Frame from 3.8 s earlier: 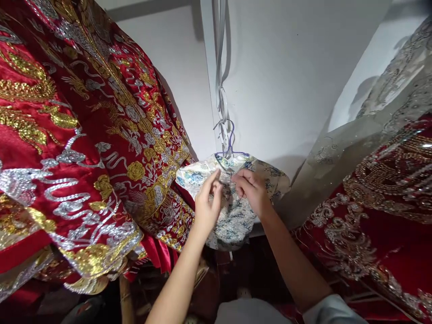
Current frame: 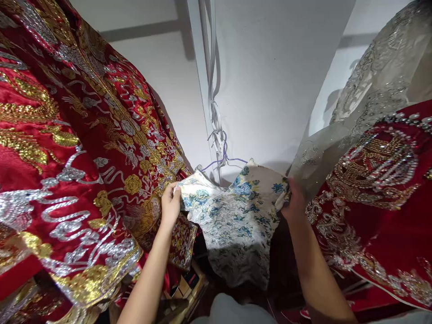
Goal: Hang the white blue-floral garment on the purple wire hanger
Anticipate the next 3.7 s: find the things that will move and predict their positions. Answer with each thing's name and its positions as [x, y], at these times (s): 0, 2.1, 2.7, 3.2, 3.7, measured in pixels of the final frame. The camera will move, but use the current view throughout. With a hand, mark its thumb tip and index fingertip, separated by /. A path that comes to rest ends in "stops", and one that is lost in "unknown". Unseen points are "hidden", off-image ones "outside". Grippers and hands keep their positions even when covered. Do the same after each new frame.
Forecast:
white blue-floral garment: [235, 218] [211, 212] [218, 210] [228, 203] [223, 207]
left hand: [180, 186]/[181, 183] [215, 231]/[210, 223] [213, 236]/[203, 235] [239, 231]/[235, 227] [237, 232]/[236, 240]
right hand: [291, 174]/[277, 177] [227, 222]/[229, 231] [241, 226]/[243, 236] [237, 230]/[238, 239] [233, 168]/[229, 176]

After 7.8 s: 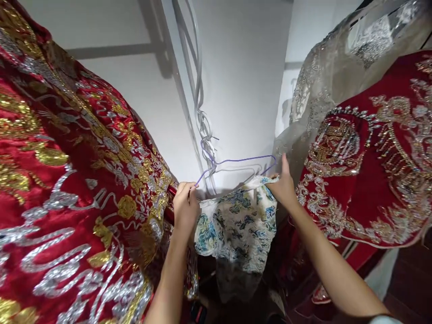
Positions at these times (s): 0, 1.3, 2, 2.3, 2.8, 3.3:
white blue-floral garment: [238, 229] [249, 221] [271, 220] [277, 234] [257, 246] [251, 242]
purple wire hanger: [220, 169] [228, 172] [237, 165] [232, 168] [228, 173] [228, 173]
left hand: [194, 187]/[200, 188] [196, 190]/[192, 192] [213, 198]/[218, 203] [209, 206]/[212, 211] [224, 233]/[221, 223] [242, 245]/[236, 243]
right hand: [262, 179]/[283, 156] [269, 182]/[270, 160] [267, 185]/[261, 171] [270, 203]/[260, 195] [243, 200]/[243, 203] [247, 204]/[248, 205]

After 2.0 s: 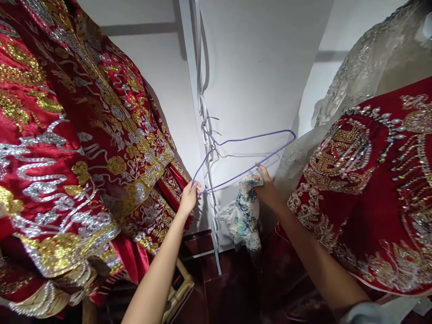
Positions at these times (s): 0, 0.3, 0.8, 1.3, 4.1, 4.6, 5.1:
white blue-floral garment: [244, 216] [239, 228] [221, 234] [218, 230] hidden [200, 230] [213, 211]
purple wire hanger: [224, 155] [216, 156] [213, 161] [213, 161] hidden hidden [211, 154]
left hand: [197, 182]/[201, 187] [188, 187]/[192, 193] [196, 213]/[199, 206] [212, 231]/[209, 228] unknown
right hand: [250, 182]/[251, 167] [243, 199]/[236, 188] [222, 190]/[221, 193] [224, 194]/[224, 195] [239, 196]/[232, 189] [265, 177]/[260, 181] [268, 155]/[265, 158]

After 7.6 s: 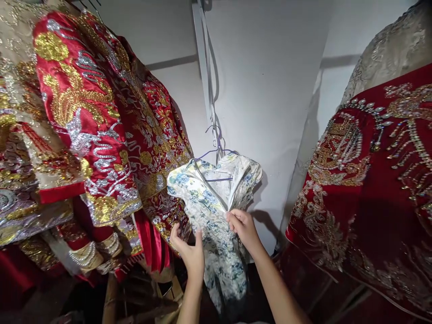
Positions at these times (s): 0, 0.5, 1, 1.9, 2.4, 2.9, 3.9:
white blue-floral garment: [216, 221] [228, 203] [221, 206] [220, 199] [243, 235] [232, 251] [212, 213]
left hand: [201, 227]/[185, 221] [225, 225]/[228, 227] [225, 229]/[226, 234] unknown
right hand: [226, 213]/[228, 225] [225, 209]/[225, 220] [221, 162]/[222, 169] [227, 205]/[227, 212] [243, 207]/[238, 213] [239, 195]/[241, 212] [236, 176]/[246, 182]

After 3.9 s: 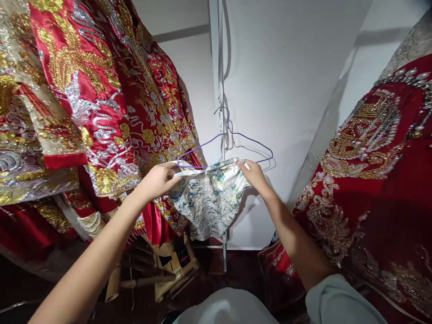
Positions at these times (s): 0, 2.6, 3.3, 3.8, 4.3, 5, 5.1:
white blue-floral garment: [211, 196] hidden hidden [208, 197] [224, 186] [222, 193] [221, 191]
purple wire hanger: [228, 141] hidden hidden [216, 135] stops
right hand: [240, 162]/[249, 169] [247, 210]/[244, 178] [234, 205]/[233, 206] [224, 207]/[225, 221] [221, 210]/[217, 217] [224, 150]/[223, 158] [224, 149]/[223, 157]

